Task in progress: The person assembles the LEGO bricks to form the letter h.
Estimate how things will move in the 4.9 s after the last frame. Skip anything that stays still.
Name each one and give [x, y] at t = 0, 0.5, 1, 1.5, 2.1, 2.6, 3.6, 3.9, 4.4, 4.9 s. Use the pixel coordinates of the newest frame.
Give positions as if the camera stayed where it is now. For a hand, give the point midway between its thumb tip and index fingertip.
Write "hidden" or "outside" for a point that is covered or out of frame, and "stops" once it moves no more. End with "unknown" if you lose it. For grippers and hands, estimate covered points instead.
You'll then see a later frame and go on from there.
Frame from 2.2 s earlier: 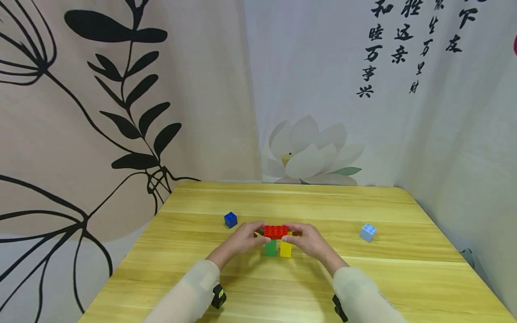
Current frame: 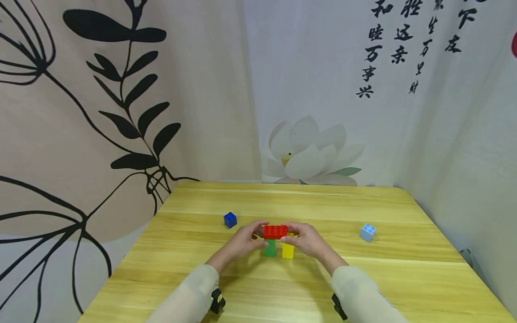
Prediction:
red LEGO brick: [275, 231] [275, 232] [276, 233] [275, 233] [276, 233] [276, 233] [294, 234] stops
green LEGO brick: [270, 249] [270, 248] [270, 248] [271, 249] [270, 249] [271, 249] [287, 250] stops
yellow LEGO brick: [288, 250] [288, 251] [288, 250] [287, 249] [287, 250] [287, 250] [304, 251] stops
left hand: [265, 232] [266, 230] [266, 230] [267, 232] [267, 232] [268, 233] [285, 232] stops
right hand: [276, 233] [275, 233] [277, 235] [277, 239] [276, 232] [277, 233] [295, 233] [295, 233] [295, 234] [333, 220]

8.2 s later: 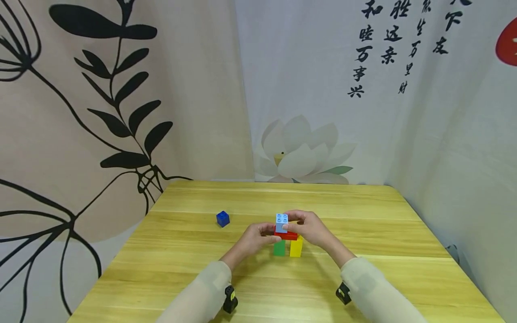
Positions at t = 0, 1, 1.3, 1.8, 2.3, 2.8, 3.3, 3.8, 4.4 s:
left hand: [276, 233] [276, 234] [276, 234] [276, 233] [276, 231] [275, 229] [275, 231] [267, 232] [243, 216]

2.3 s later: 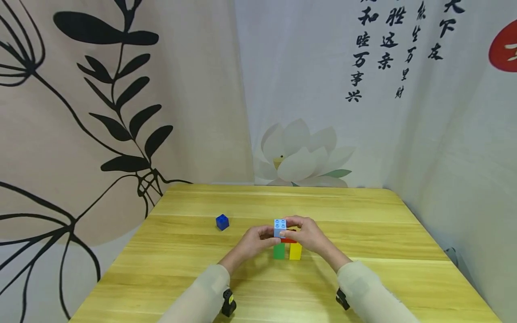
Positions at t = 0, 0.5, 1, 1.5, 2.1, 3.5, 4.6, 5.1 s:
dark blue LEGO brick: [222, 222] [222, 222] [222, 222] [222, 222] [222, 222] [222, 222] [224, 222] [232, 213]
left hand: [275, 234] [275, 232] [275, 234] [266, 235] [243, 219] [211, 216] [216, 221] [225, 211]

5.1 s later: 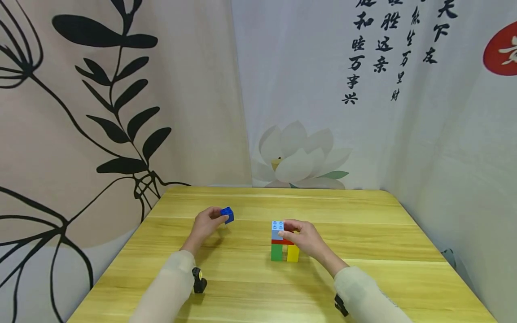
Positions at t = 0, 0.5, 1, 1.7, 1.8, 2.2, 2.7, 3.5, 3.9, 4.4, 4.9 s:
dark blue LEGO brick: [228, 215] [242, 205] [252, 205] [279, 221] [280, 222] stops
left hand: [221, 213] [239, 203] [249, 204] [271, 217] [272, 218] [273, 220] stops

